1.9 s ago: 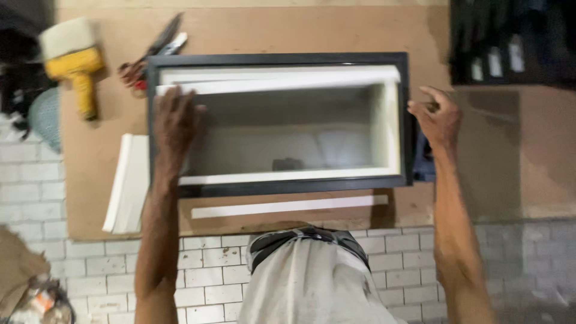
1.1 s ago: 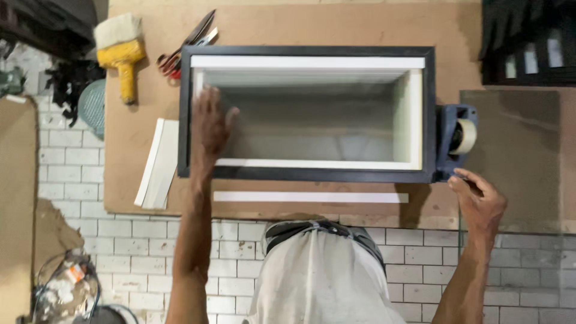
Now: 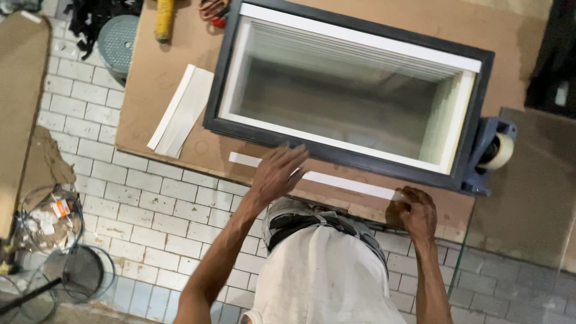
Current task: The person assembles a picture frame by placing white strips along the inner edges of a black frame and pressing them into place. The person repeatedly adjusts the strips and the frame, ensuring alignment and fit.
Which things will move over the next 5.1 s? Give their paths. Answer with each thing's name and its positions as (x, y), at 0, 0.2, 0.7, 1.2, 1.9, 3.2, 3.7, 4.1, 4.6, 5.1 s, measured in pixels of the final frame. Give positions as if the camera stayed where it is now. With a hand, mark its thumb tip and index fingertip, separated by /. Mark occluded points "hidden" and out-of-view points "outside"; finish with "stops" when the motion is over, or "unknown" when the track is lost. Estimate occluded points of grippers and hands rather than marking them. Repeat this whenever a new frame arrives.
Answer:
black picture frame with glass: (349, 92) (348, 93) (354, 93) (348, 85) (364, 97) (351, 95) (349, 89) (347, 89) (342, 91) (342, 91)
left hand: (306, 167)/(303, 150) (295, 98)/(273, 70) (307, 95)/(283, 53) (244, 82)/(228, 67) (232, 71)/(217, 54) (228, 74)/(213, 76) (223, 93)/(214, 82) (199, 106)/(202, 92) (196, 145)/(198, 145) (279, 176)/(282, 165)
right hand: (400, 204)/(401, 190) (399, 202)/(400, 190) (393, 204)/(396, 191) (302, 118)/(320, 70) (278, 167)/(280, 118) (453, 159)/(468, 155) (456, 165)/(468, 156) (476, 180)/(473, 158) (436, 210)/(449, 201) (408, 208)/(413, 196)

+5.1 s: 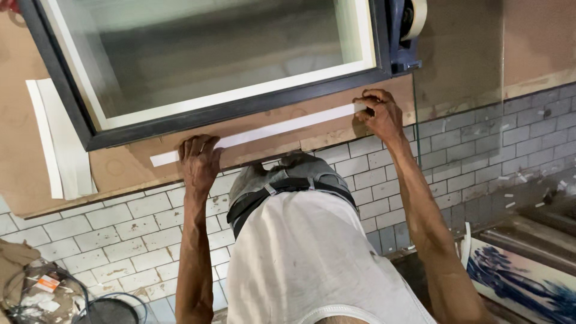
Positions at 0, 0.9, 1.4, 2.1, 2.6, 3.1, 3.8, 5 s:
long white strip: (259, 133) (257, 91) (243, 94) (231, 98) stops
bunch of short white strips: hidden hidden hidden (75, 127) (81, 128) (75, 156) (214, 84) (221, 107)
left hand: (221, 149)/(217, 138) (158, 124)/(139, 114) (157, 127)/(131, 121) (107, 152)/(84, 150) (117, 152)/(94, 153) (112, 168)/(111, 175) (224, 138)/(219, 142) (242, 137)/(238, 119)
right hand: (358, 115)/(358, 101) (395, 69)/(396, 67) (374, 56)/(378, 53) (350, 90)/(351, 77) (279, 109)/(276, 97) (249, 138)/(242, 125) (236, 162)/(236, 155) (261, 165)/(257, 154)

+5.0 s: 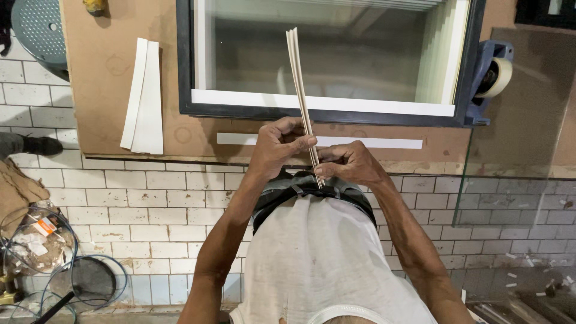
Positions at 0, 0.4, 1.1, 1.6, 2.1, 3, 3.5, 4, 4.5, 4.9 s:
bunch of short white strips: (303, 108) (300, 108) (301, 112) (294, 112) (252, 106) (166, 107) stops
short white strip: hidden hidden hidden hidden (298, 100) (273, 98) (461, 25) (453, 45) (461, 48) (461, 48)
short white strip: hidden hidden hidden hidden hidden (278, 80) (244, 76) (190, 60) (197, 21) (208, 28)
left hand: (313, 140)/(311, 124) (310, 139)/(308, 125) (304, 141)/(304, 127) (302, 141)/(301, 128) (254, 128)/(257, 116) (297, 112)/(293, 100) (249, 87)/(247, 83) (198, 78)/(175, 47) (195, 40)/(186, 8) outside
right hand: (318, 171)/(314, 160) (317, 169)/(315, 160) (317, 164)/(316, 164) (311, 160)/(312, 164) (324, 150)/(322, 157) (323, 146)/(319, 131) (440, 87)/(454, 67) (424, 92)/(440, 79) (440, 95)/(456, 83) (485, 76)/(502, 60)

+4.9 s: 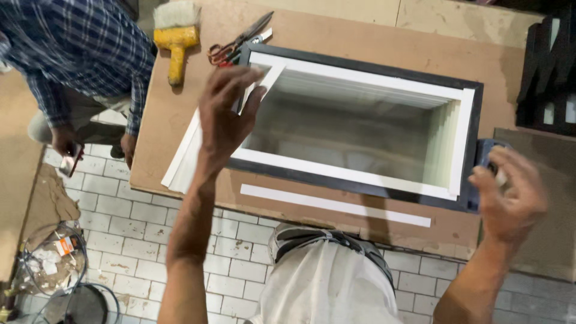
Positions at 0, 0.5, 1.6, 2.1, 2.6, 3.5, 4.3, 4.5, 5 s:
left hand: (265, 92)/(262, 77) outside (484, 213)/(459, 179) (509, 205)/(480, 176) (479, 227)/(462, 184) (460, 205)/(484, 172) (418, 203)/(421, 191) (413, 199)/(419, 189) (402, 207)/(406, 199)
right hand: (478, 170)/(493, 158) (477, 171)/(487, 166) (474, 188)/(475, 178) (473, 194)/(473, 182) (467, 193)/(467, 183) (489, 242)/(496, 233) (455, 201)/(449, 199) (456, 204)/(452, 203) (461, 225)/(460, 222)

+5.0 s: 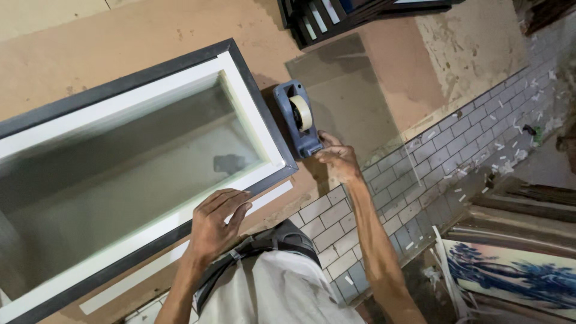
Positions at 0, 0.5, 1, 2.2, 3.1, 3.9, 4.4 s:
left hand: (249, 204)/(247, 195) (260, 207)/(260, 196) (265, 179)/(262, 167) (229, 107)/(218, 88) (244, 97)/(229, 74) (247, 99)/(220, 77) (248, 99)/(218, 77)
right hand: (321, 155)/(319, 153) (315, 158)/(318, 157) (323, 174)/(318, 161) (261, 104)/(258, 76) (254, 116)/(259, 66) (260, 60)/(244, 62) (253, 60)/(232, 60)

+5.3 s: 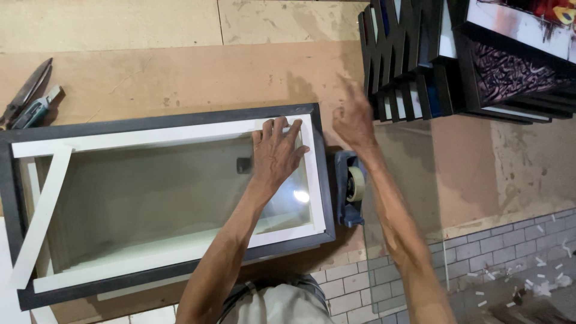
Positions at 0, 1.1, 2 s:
left hand: (306, 150)/(299, 122) (301, 139)/(286, 89) (267, 256)/(269, 234)
right hand: (340, 109)/(331, 81) (372, 197)/(372, 186) (351, 217)/(350, 215)

